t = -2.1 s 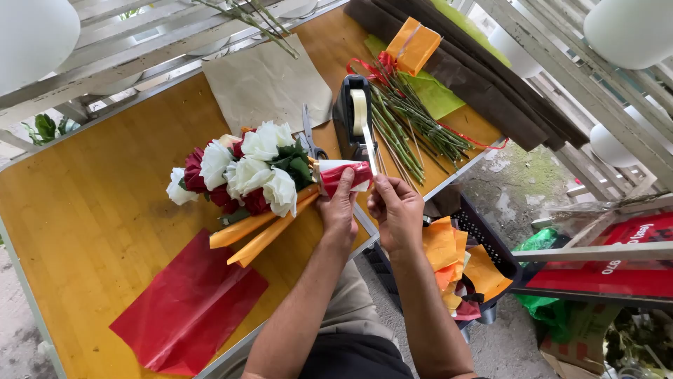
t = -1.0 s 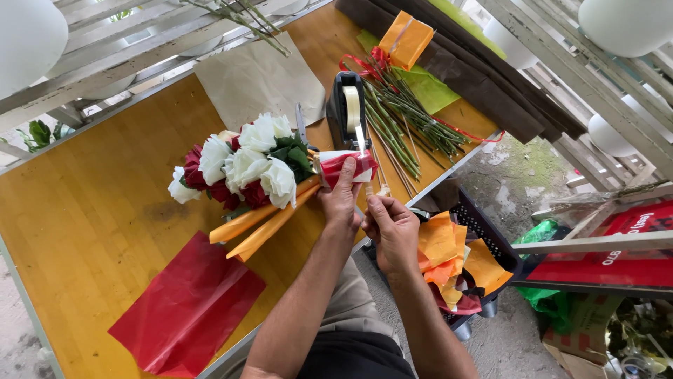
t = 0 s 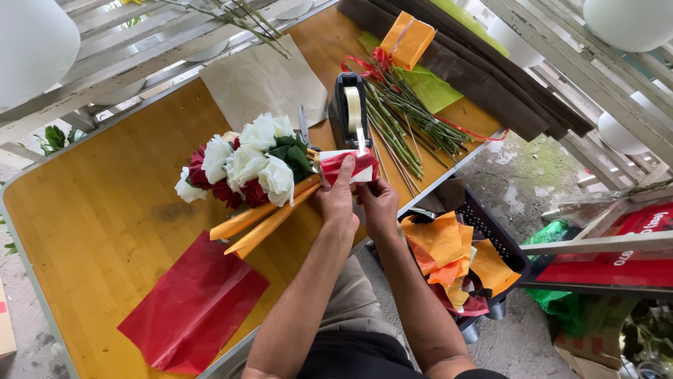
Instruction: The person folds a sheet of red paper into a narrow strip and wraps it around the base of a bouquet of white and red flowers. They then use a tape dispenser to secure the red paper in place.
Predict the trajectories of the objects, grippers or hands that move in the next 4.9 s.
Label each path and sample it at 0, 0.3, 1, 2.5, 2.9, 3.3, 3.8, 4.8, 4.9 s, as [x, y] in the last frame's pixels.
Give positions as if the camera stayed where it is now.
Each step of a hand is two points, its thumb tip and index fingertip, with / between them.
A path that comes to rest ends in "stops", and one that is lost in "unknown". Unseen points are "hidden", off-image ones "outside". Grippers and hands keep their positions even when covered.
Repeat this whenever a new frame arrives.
bouquet of white and red flowers: [269, 171] [266, 171] [271, 176] [253, 210] [229, 236] [220, 247] [199, 244] [103, 216] [103, 216]
sheet of red paper: [195, 306] [195, 306] [195, 306] [195, 306] [195, 306] [195, 306] [195, 306] [260, 274] [263, 265]
left hand: [357, 156]/[341, 167] [351, 155]/[335, 166] [356, 162]/[339, 177] [304, 255]/[298, 238] [256, 293]/[261, 278] [242, 315]/[236, 294] [228, 318]/[205, 292] [114, 291]/[92, 295] [123, 298]/[101, 297]
right hand: [355, 180]/[355, 179] [355, 181]/[362, 176] [376, 149]/[373, 138] [339, 246]/[327, 243] [309, 290]/[299, 283] [280, 298]/[281, 275] [211, 288]/[212, 267] [273, 255]/[267, 227] [276, 250]/[270, 225]

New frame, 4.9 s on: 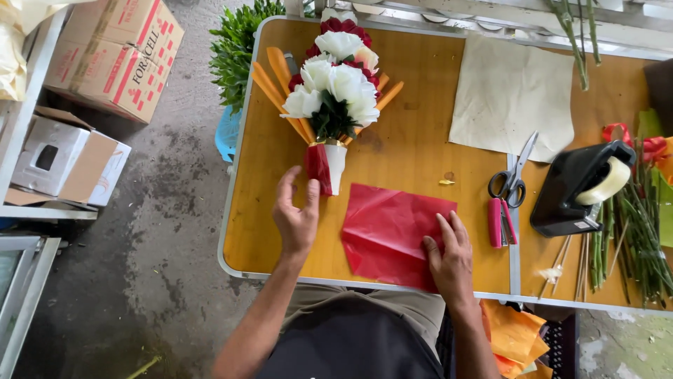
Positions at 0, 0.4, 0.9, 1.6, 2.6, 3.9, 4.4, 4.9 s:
sheet of red paper: [397, 236] [402, 226] [401, 226] [414, 209] [406, 262] [397, 238] [400, 237] [397, 231]
left hand: [314, 183]/[298, 168] [332, 187]/[316, 165] [375, 236]/[349, 205] [380, 225]/[367, 167] [349, 246]/[364, 223] [353, 218]/[356, 207] [355, 241]/[354, 211] [353, 234]/[359, 217]
right hand: [426, 239]/[438, 215] [429, 232]/[440, 213] [433, 257]/[450, 233] [454, 229]/[489, 194] [449, 275]/[438, 275] [442, 259]/[454, 271] [440, 253]/[454, 270] [444, 238]/[453, 251]

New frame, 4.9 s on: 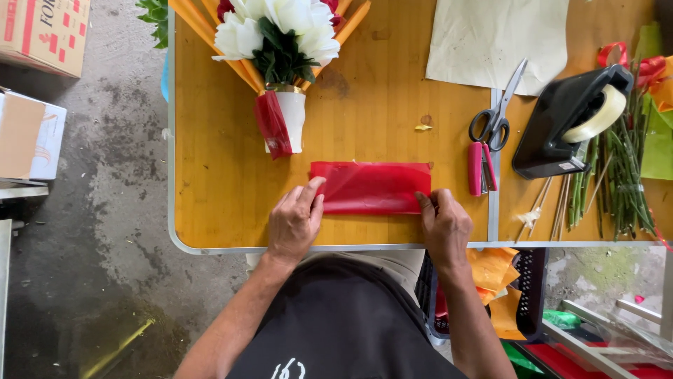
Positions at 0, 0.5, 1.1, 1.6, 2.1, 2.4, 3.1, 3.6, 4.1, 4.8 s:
left hand: [320, 198]/[325, 179] [320, 194]/[323, 184] [325, 190]/[316, 165] [325, 190]/[320, 154] [332, 197]/[338, 193] [358, 206]/[357, 179] [354, 203]/[358, 175] [341, 203]/[346, 198] [331, 195]/[332, 189] [330, 190]/[333, 187]
right hand: [419, 193]/[429, 206] [420, 188]/[436, 174] [417, 188]/[421, 169] [418, 191]/[422, 172] [419, 188]/[428, 158] [418, 187]/[427, 159] [372, 219]/[374, 193] [400, 214]/[393, 200] [404, 199]/[403, 195] [408, 187]/[414, 185]

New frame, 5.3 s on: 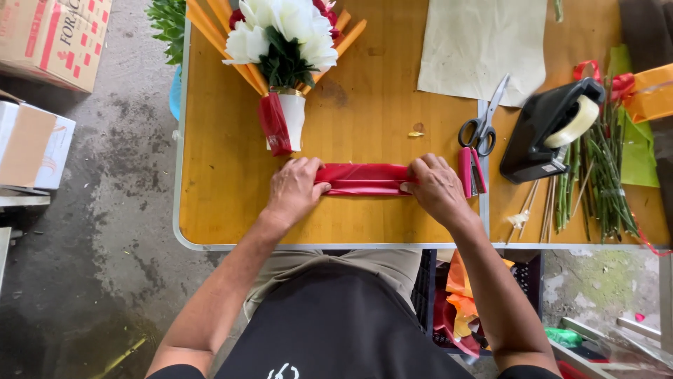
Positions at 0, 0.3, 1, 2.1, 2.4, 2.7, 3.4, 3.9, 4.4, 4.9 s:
sheet of red paper: [364, 179] [362, 184] [375, 192] [365, 191] [365, 191] [362, 192] [364, 192] [360, 190] [356, 187] [340, 190]
left hand: [326, 188]/[321, 171] [325, 195]/[315, 191] [333, 180]/[328, 187] [324, 189]/[326, 174] [323, 192]/[333, 192] [334, 195]/[339, 194] [345, 213]/[331, 187] [341, 197]/[334, 177] [349, 191]/[344, 164] [335, 192]/[327, 146]
right hand: [406, 190]/[412, 177] [404, 193]/[409, 182] [422, 195]/[418, 195] [407, 195]/[412, 191] [409, 193]/[403, 191] [395, 202]/[385, 195] [399, 208]/[397, 190] [388, 205]/[383, 194] [364, 202]/[368, 186] [344, 213]/[340, 214]

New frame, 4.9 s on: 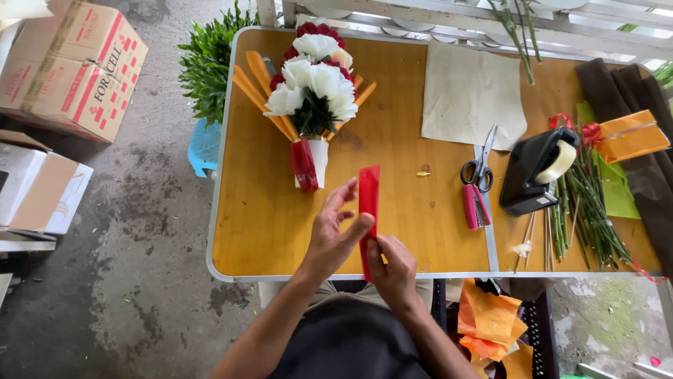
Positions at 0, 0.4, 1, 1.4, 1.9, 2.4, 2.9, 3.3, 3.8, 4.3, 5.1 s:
sheet of red paper: [369, 219] [366, 240] [358, 251] [362, 247] [365, 247] [363, 245] [361, 255] [362, 261] [361, 255] [357, 244] [361, 257]
left hand: [372, 216]/[357, 181] [365, 234]/[368, 223] [361, 236]/[362, 237] [370, 240]/[373, 235] [365, 244]/[360, 220] [358, 233]/[373, 234] [356, 230]/[374, 240] [367, 237]/[378, 232] [368, 237]/[376, 231] [361, 240]/[364, 230] [362, 258]/[358, 245]
right hand: [370, 241]/[367, 242] [369, 259]/[363, 257] [369, 247]/[370, 230] [379, 222]/[373, 225] [372, 239]/[384, 216] [378, 246]/[372, 229] [381, 231]/[384, 209] [368, 218]/[380, 189] [377, 206]/[386, 189] [369, 222]/[376, 215] [369, 260]/[388, 263]

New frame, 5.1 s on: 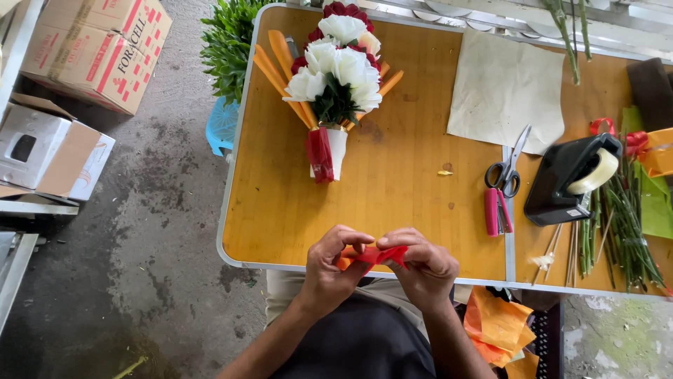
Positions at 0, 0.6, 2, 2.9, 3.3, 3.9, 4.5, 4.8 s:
sheet of red paper: [374, 256] [375, 273] [348, 252] [370, 253] [384, 242] [407, 179] [396, 213] [400, 211]
left hand: [374, 257]/[372, 243] [369, 245]/[372, 237] [298, 139]/[296, 132] [354, 195]/[369, 188] [383, 207]/[390, 206] [391, 196]/[412, 180] [384, 230]/[395, 221] [360, 220]/[358, 218]
right hand: [382, 260]/[402, 265] [404, 238]/[406, 234] [374, 206]/[376, 206] [396, 204]/[398, 203] [407, 196]/[408, 195] [470, 182]/[495, 166] [424, 235]/[416, 232] [427, 233]/[422, 232]

